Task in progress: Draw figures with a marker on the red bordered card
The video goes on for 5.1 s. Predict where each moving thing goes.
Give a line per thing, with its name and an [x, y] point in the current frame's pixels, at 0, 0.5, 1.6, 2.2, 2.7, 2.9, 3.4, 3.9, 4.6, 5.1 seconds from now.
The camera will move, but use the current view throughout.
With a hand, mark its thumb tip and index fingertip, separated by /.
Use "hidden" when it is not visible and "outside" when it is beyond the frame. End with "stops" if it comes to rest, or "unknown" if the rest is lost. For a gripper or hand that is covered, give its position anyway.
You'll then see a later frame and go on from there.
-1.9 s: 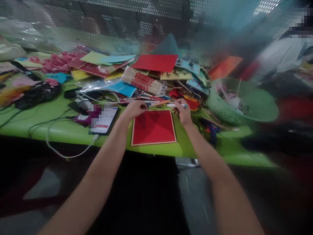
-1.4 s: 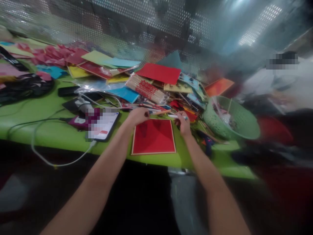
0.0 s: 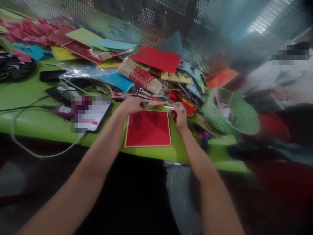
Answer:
white marker with teal end: [174, 108] [173, 108] [173, 111] [175, 112] [173, 112] [174, 111] [172, 109] [167, 112] stops
left hand: [143, 110]/[143, 109] [143, 110]/[143, 109] [142, 110]/[143, 110] [133, 120]/[136, 119] [128, 134]/[133, 122] [128, 136]/[133, 122] [128, 136]/[132, 123] [127, 134]/[132, 121] stops
right hand: [175, 104]/[173, 108] [174, 104]/[172, 108] [174, 105]/[172, 109] [175, 109]/[174, 111] [175, 108]/[174, 112] [174, 108]/[174, 111] [171, 107]/[170, 108] [162, 110]/[166, 112] stops

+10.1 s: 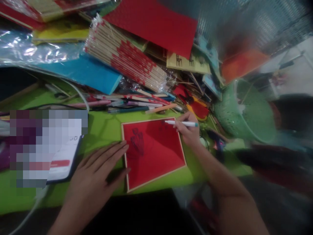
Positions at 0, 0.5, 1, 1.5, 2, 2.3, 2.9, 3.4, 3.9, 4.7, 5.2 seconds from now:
white marker with teal end: [182, 123] [179, 128] [178, 128] [177, 128] [177, 127] [178, 127] [180, 127] [178, 127] [179, 127] [177, 128] [176, 128]
right hand: [175, 120]/[180, 122] [170, 127]/[176, 128] [170, 127]/[174, 128] [169, 127]/[174, 128] [169, 126]/[174, 127] [170, 126]/[174, 127] [171, 124]/[177, 126] [170, 125]/[176, 127] [171, 125]/[176, 127] [169, 127]/[174, 128] [168, 127]/[173, 128]

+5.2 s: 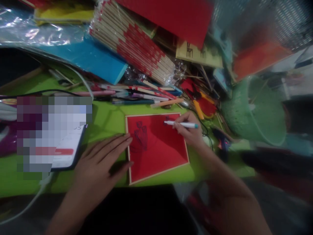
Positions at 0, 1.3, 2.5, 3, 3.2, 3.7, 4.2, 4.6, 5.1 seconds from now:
white marker with teal end: [181, 124] [188, 123] [189, 123] [189, 121] [188, 122] [189, 122] [188, 123] [187, 123] [194, 119]
right hand: [173, 123]/[178, 124] [181, 120]/[185, 122] [181, 120]/[186, 122] [182, 118]/[186, 121] [182, 119]/[186, 121] [183, 119]/[186, 122] [181, 120]/[184, 122] [179, 120]/[184, 123] [190, 116]/[193, 119]

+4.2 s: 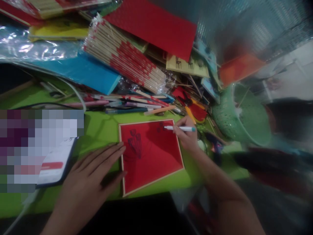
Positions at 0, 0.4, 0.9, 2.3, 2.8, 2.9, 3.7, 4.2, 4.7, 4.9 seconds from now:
white marker with teal end: [180, 129] [180, 129] [186, 125] [189, 126] [189, 127] [188, 127] [179, 129] [175, 130] stops
right hand: [173, 126]/[177, 128] [172, 127]/[177, 129] [182, 123]/[185, 125] [183, 123]/[186, 123] [182, 125]/[185, 124] [181, 125]/[185, 124] [172, 129]/[175, 127] [167, 129]/[173, 130] stops

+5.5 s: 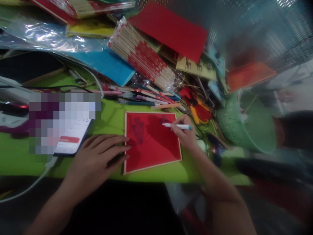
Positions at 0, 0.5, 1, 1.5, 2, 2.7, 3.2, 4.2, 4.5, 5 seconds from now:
white marker with teal end: [178, 126] [180, 127] [183, 129] [179, 126] [177, 125] [179, 127] [182, 129] [180, 122] stops

